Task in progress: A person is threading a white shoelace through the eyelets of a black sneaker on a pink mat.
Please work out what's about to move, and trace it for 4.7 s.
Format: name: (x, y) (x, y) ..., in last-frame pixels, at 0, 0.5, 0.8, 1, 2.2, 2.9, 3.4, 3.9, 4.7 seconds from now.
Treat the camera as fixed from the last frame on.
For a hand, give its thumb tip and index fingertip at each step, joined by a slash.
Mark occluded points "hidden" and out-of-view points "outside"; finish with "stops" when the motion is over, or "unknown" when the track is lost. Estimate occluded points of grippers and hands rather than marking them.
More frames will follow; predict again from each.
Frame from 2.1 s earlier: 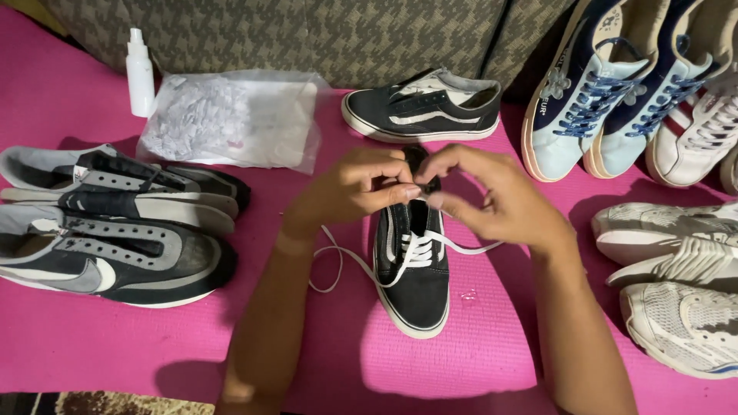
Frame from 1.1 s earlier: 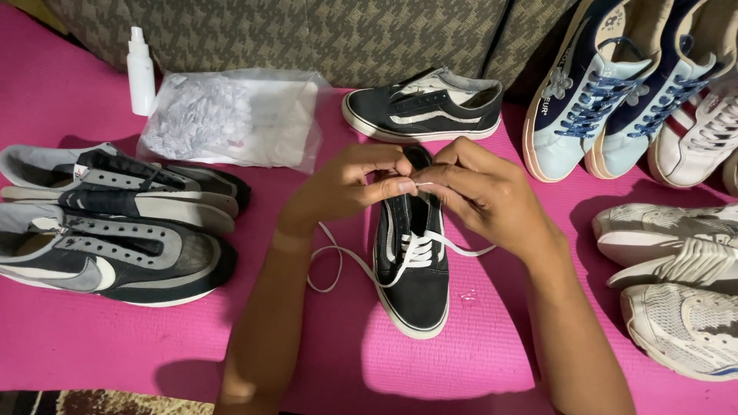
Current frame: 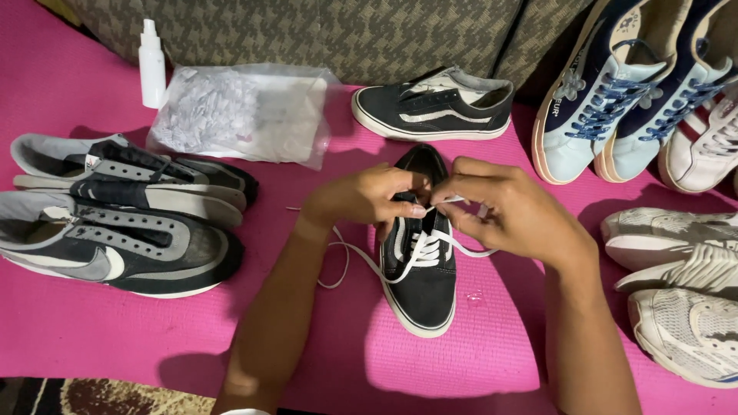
black sneaker with white side stripe: (419, 251) (419, 253) (420, 253) (419, 253) (419, 254) (419, 252) (418, 251) (420, 250) (432, 243)
left hand: (416, 210)/(418, 207) (411, 216)/(429, 176) (413, 220)/(420, 198) (416, 219)/(421, 199) (407, 204)/(415, 198) (398, 217)/(401, 224) (400, 228)/(415, 218) (404, 226)/(413, 224) (418, 216)/(426, 204)
right hand: (447, 211)/(443, 205) (436, 232)/(442, 234) (431, 233)/(436, 236) (436, 228)/(437, 228) (426, 233)/(435, 241) (424, 243)/(412, 234) (455, 239)/(440, 226) (453, 214)/(444, 206) (432, 221)/(431, 214)

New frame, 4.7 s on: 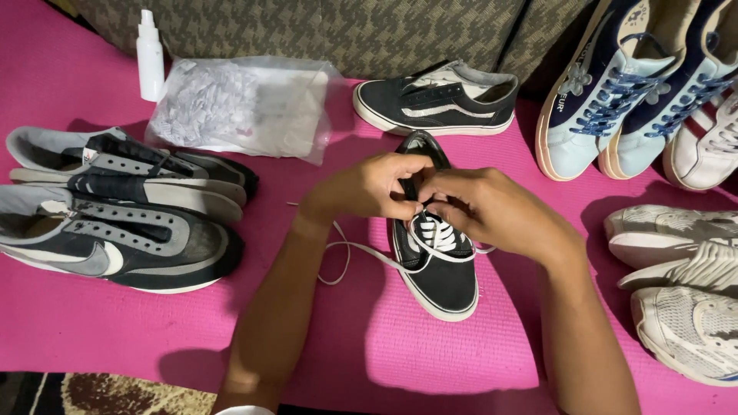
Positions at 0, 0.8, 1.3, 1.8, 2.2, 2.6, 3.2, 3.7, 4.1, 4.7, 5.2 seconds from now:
black sneaker with white side stripe: (435, 237) (434, 237) (437, 237) (420, 249) stops
white shoelace: (436, 233) (436, 233) (440, 235) (425, 247) (429, 246) (427, 245) (425, 246) (424, 251) (427, 250) (428, 244) (426, 243)
left hand: (420, 209)/(428, 197) (410, 209)/(426, 184) (411, 209)/(421, 185) (402, 202)/(428, 187) (409, 210)/(424, 199) (408, 211)/(421, 201) (404, 212)/(415, 205) (416, 246)/(433, 234) (410, 254)/(427, 242) (369, 224)/(392, 189) (366, 220)/(392, 186)
right hand: (435, 214)/(434, 207) (441, 220)/(448, 218) (437, 220)/(447, 221) (429, 221)/(450, 229) (463, 203)/(451, 194) (564, 112)/(565, 111) (627, 81)/(637, 81) (625, 93)/(625, 89) (646, 89)/(647, 86) (661, 77)/(658, 78) (702, 76)/(688, 82)

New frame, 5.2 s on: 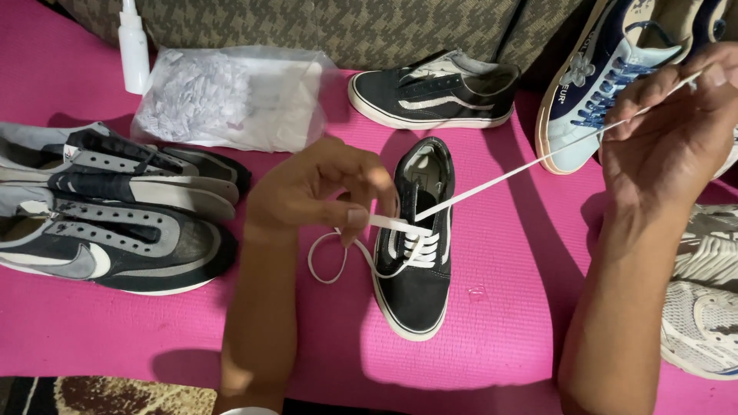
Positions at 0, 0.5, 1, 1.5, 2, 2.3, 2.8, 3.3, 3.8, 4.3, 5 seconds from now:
black sneaker with white side stripe: (414, 248) (414, 248) (414, 248) (414, 248) (414, 248) (414, 248) (414, 248) (410, 226) (413, 225) (410, 228) (411, 243)
white shoelace: (421, 243) (420, 244) (420, 243) (421, 244) (420, 244) (419, 244) (419, 243) (416, 222) (417, 221) (416, 224) (419, 238)
left hand: (358, 221)/(385, 186) (382, 175)/(396, 165) (391, 186)/(405, 178) (405, 205)/(418, 187) (398, 191)/(415, 183) (396, 175)/(413, 173) (384, 188)/(391, 178) (370, 185)/(379, 186) (352, 152)/(351, 159) (408, 204)/(421, 179) (404, 225)/(409, 210)
right hand: (715, 66)/(700, 72) (565, 111)/(562, 121) (497, 136)/(495, 139) (480, 155)/(475, 147) (481, 156)/(478, 151) (486, 152)/(486, 153) (630, 79)/(637, 77) (593, 110)/(590, 110) (455, 178)/(446, 164) (437, 205)/(432, 199) (440, 218)/(427, 209)

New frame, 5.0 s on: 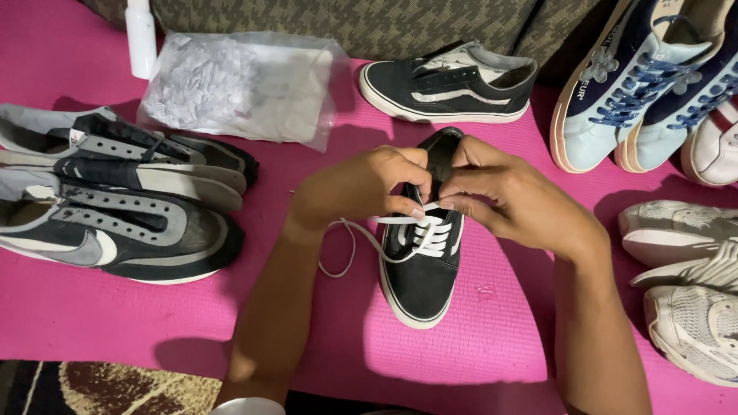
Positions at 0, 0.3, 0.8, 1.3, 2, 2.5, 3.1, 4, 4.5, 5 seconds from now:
left hand: (416, 218)/(422, 203) (414, 219)/(419, 206) (411, 220)/(428, 198) (407, 214)/(417, 202) (414, 219)/(423, 206) (467, 227)/(496, 132) (383, 119)/(388, 106) (415, 144)/(426, 135) (437, 202)/(458, 180) (361, 143)/(364, 135)
right hand: (454, 212)/(441, 203) (550, 165)/(542, 162) (735, 121)/(734, 77) (735, 145)/(726, 152) outside (673, 152)/(676, 141) (455, 232)/(443, 225) (483, 280)/(468, 277) (586, 280)/(575, 268) (604, 297)/(598, 283)

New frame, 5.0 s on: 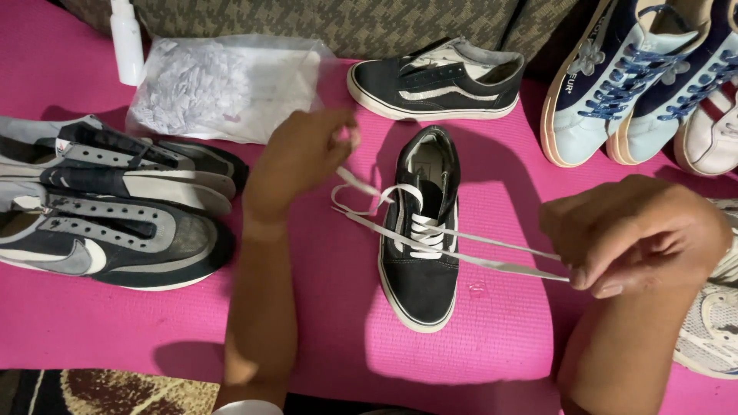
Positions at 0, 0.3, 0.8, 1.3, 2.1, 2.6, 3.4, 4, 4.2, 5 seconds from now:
left hand: (350, 143)/(353, 135) (443, 188)/(461, 173) (425, 225)/(431, 231) (317, 208)/(336, 215) (220, 195)/(238, 206) (146, 207)/(169, 205) (225, 211)/(237, 232) (380, 168)/(387, 171) (427, 189)/(431, 189) (427, 218)/(432, 209)
right hand: (595, 299)/(587, 285) (585, 307)/(576, 292) outside (678, 83)/(679, 67) (491, 183)/(456, 176) (480, 167)/(472, 158) (498, 201)/(486, 189) (477, 214)/(464, 203) (469, 220)/(454, 209) (468, 227)/(456, 220)

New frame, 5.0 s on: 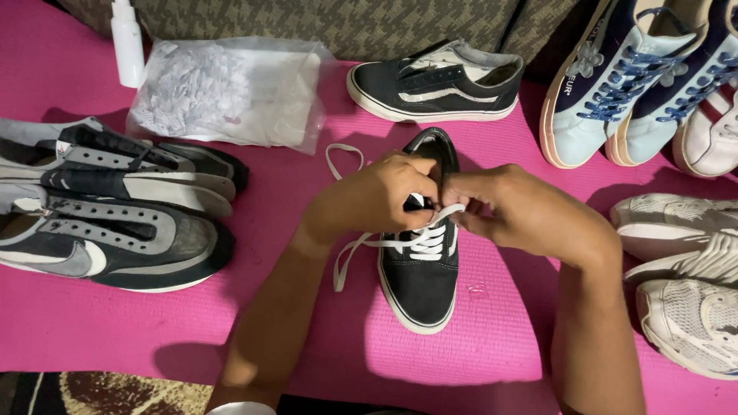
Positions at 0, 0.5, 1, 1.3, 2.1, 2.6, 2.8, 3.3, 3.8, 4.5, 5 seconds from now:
left hand: (427, 217)/(432, 209) (431, 218)/(427, 211) (431, 219)/(430, 211) (424, 213)/(423, 208) (369, 153)/(367, 151) (184, 64)/(200, 50) (357, 127)/(356, 99) (399, 220)/(393, 207) (404, 210)/(400, 183) (396, 208)/(393, 208) (399, 207)/(394, 198)
right hand: (468, 227)/(456, 219) (472, 224)/(456, 213) (465, 226)/(449, 213) (467, 231)/(453, 220) (468, 230)/(463, 220) (480, 230)/(459, 216) (478, 227)/(455, 213) (478, 193)/(467, 179) (473, 201)/(459, 184) (485, 218)/(470, 203) (493, 232)/(480, 218)

